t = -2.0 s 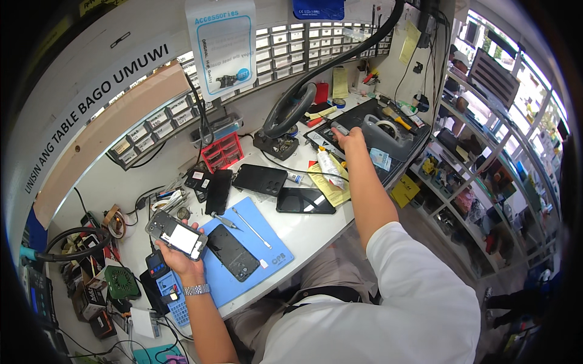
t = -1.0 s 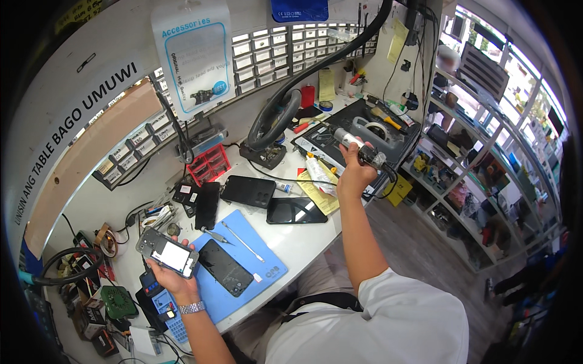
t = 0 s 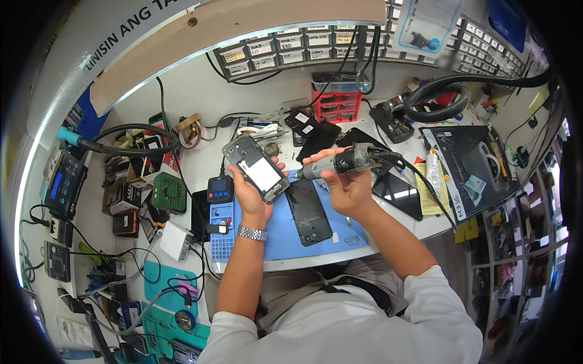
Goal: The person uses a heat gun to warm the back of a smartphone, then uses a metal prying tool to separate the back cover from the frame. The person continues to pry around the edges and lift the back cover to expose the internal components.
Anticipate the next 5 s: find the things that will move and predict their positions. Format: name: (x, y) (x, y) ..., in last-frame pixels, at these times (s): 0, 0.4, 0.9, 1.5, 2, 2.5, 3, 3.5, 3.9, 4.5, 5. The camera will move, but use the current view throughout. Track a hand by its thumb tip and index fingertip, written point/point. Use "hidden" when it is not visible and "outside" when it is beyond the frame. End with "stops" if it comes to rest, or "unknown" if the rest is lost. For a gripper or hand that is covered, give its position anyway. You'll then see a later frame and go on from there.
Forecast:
smartphone with exposed battery: (256, 168) (256, 168) (258, 168) (263, 170) (260, 170) (259, 171) (261, 168) (307, 125) (330, 146) (255, 161) (258, 165)
gray corded rotary tool: (341, 162) (339, 167) (342, 167) (348, 150) (356, 148) (365, 153) (357, 163) (344, 168) (342, 182) (353, 153) (350, 171)
left hand: (227, 165)/(260, 150) (228, 167)/(261, 153) (230, 167)/(263, 153) (235, 167)/(269, 156) (231, 168)/(264, 155) (230, 167)/(264, 155) (246, 161)/(265, 152) (337, 153)/(318, 123) (331, 155)/(313, 121) (257, 156)/(265, 147) (264, 157)/(267, 155)
right hand: (320, 175)/(326, 151) (320, 177)/(324, 160) (323, 176)/(326, 159) (336, 157)/(350, 134) (355, 150)/(358, 131) (383, 145)/(356, 137) (372, 157)/(347, 146) (357, 163)/(328, 139) (346, 163)/(326, 151) (360, 152)/(350, 129) (331, 190)/(351, 159)

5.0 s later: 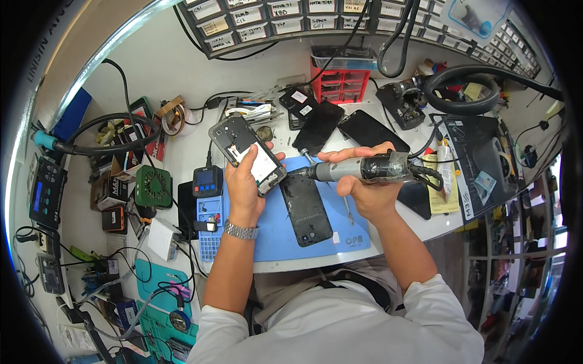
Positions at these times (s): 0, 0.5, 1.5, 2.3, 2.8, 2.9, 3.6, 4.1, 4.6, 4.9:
smartphone with exposed battery: (248, 154) (251, 154) (255, 157) stops
gray corded rotary tool: (358, 169) (359, 170) (357, 177) (356, 175) (360, 178) (360, 178) (355, 179) stops
left hand: (254, 145)/(258, 141) (262, 146)/(263, 144) (270, 150)/(268, 149) (271, 150)/(270, 149) (272, 150)/(272, 150) (272, 151)/(272, 149) (273, 151)/(274, 151) (272, 150)/(272, 149) stops
right hand: (335, 192)/(360, 154) (335, 192)/(359, 156) (323, 195)/(354, 162) (323, 192)/(353, 161) (328, 197)/(357, 161) (329, 198)/(357, 162) (319, 193)/(347, 165) (322, 196)/(349, 167) (318, 196)/(343, 171) (321, 198)/(348, 170)

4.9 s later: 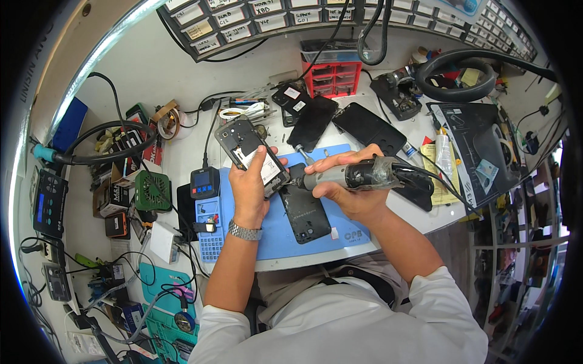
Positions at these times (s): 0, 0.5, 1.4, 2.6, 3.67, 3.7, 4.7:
left hand: (263, 147)/(264, 146) (266, 146)/(267, 146) (265, 146)/(267, 146) (216, 154)/(259, 136) (216, 158)/(255, 138) (216, 158)/(255, 138) (210, 158)/(249, 134)
right hand: (315, 194)/(341, 164) (316, 199)/(341, 166) (318, 198)/(345, 164) (308, 199)/(321, 173) (308, 201)/(333, 174) (308, 201)/(334, 173) (304, 199)/(326, 173)

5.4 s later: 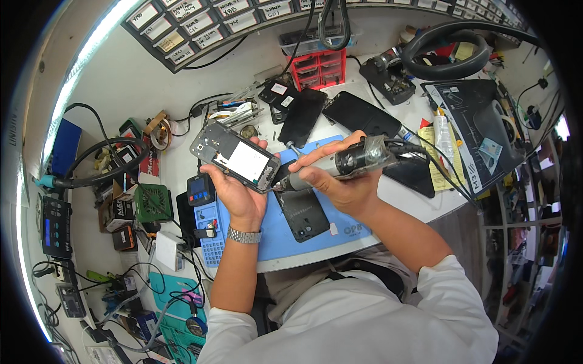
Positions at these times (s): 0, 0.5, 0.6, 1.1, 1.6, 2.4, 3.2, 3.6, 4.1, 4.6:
gray corded rotary tool: (335, 164) (348, 137) (346, 137) (349, 137) (352, 141) (343, 158) (342, 170) (342, 172) (335, 188) (340, 178)
left hand: (200, 166)/(236, 136) (269, 173)/(241, 135) (272, 173)/(245, 137) (278, 170)/(258, 139) (210, 156)/(250, 137) (207, 161)/(254, 138) (207, 163)/(248, 137) stops
right hand: (303, 174)/(324, 151) (334, 117)/(333, 124) (331, 119)/(329, 127) (336, 116)/(334, 122) (332, 137)/(350, 125) (315, 168)/(339, 143) (308, 185)/(337, 154) (305, 188)/(338, 157) (293, 210)/(319, 170) (305, 194)/(332, 160)

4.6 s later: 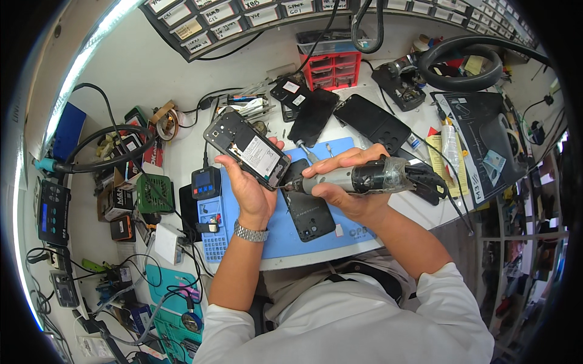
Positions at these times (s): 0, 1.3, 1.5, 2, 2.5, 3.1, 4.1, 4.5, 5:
smartphone with exposed battery: (247, 148) (261, 148) (270, 148) (258, 149) (249, 152) (265, 168) (270, 190) (269, 192) (269, 197)
gray corded rotary tool: (353, 179) (316, 175) (313, 174) (313, 176) (325, 161) (375, 133) (358, 151) (361, 151) (363, 149)
left hand: (212, 158)/(257, 133) (244, 173)/(270, 138) (262, 177)/(276, 139) (231, 168)/(274, 137) (214, 157)/(256, 132) (231, 152)/(270, 136) (241, 147)/(270, 140) (244, 148)/(273, 143) (248, 150)/(277, 149)
right hand: (317, 193)/(346, 161) (294, 188)/(303, 172) (294, 191)/(302, 171) (292, 186)/(301, 172) (309, 151)/(313, 155) (370, 128)/(376, 112) (333, 156)/(356, 133) stops

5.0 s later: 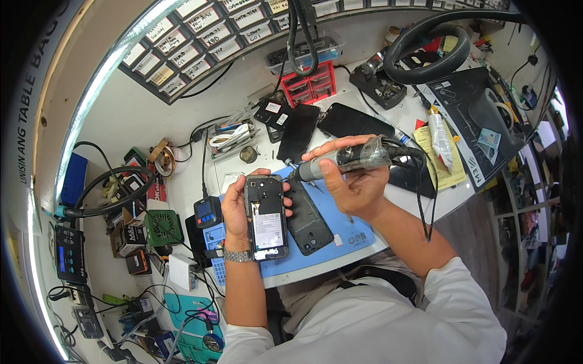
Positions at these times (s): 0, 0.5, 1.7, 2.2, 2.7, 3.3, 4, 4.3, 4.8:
smartphone with exposed battery: (267, 217) (265, 221) (267, 225) (268, 224) (269, 225) (272, 227) stops
gray corded rotary tool: (342, 160) (337, 168) (339, 167) (337, 168) (342, 165) (338, 170) (337, 178) (344, 174) (342, 178)
left hand: (240, 176)/(267, 171) (242, 178)/(270, 175) (250, 180)/(279, 181) (250, 180)/(279, 181) (253, 181)/(281, 182) (258, 181)/(286, 184) (258, 181)/(287, 183) (257, 181)/(287, 182) (262, 182)/(290, 185)
right hand: (317, 168)/(334, 144) (313, 175)/(330, 153) (316, 174)/(330, 153) (310, 179)/(328, 155) (318, 172)/(334, 149) (318, 174)/(334, 153) (313, 184)/(329, 160) (320, 180)/(338, 156) (312, 188)/(336, 158)

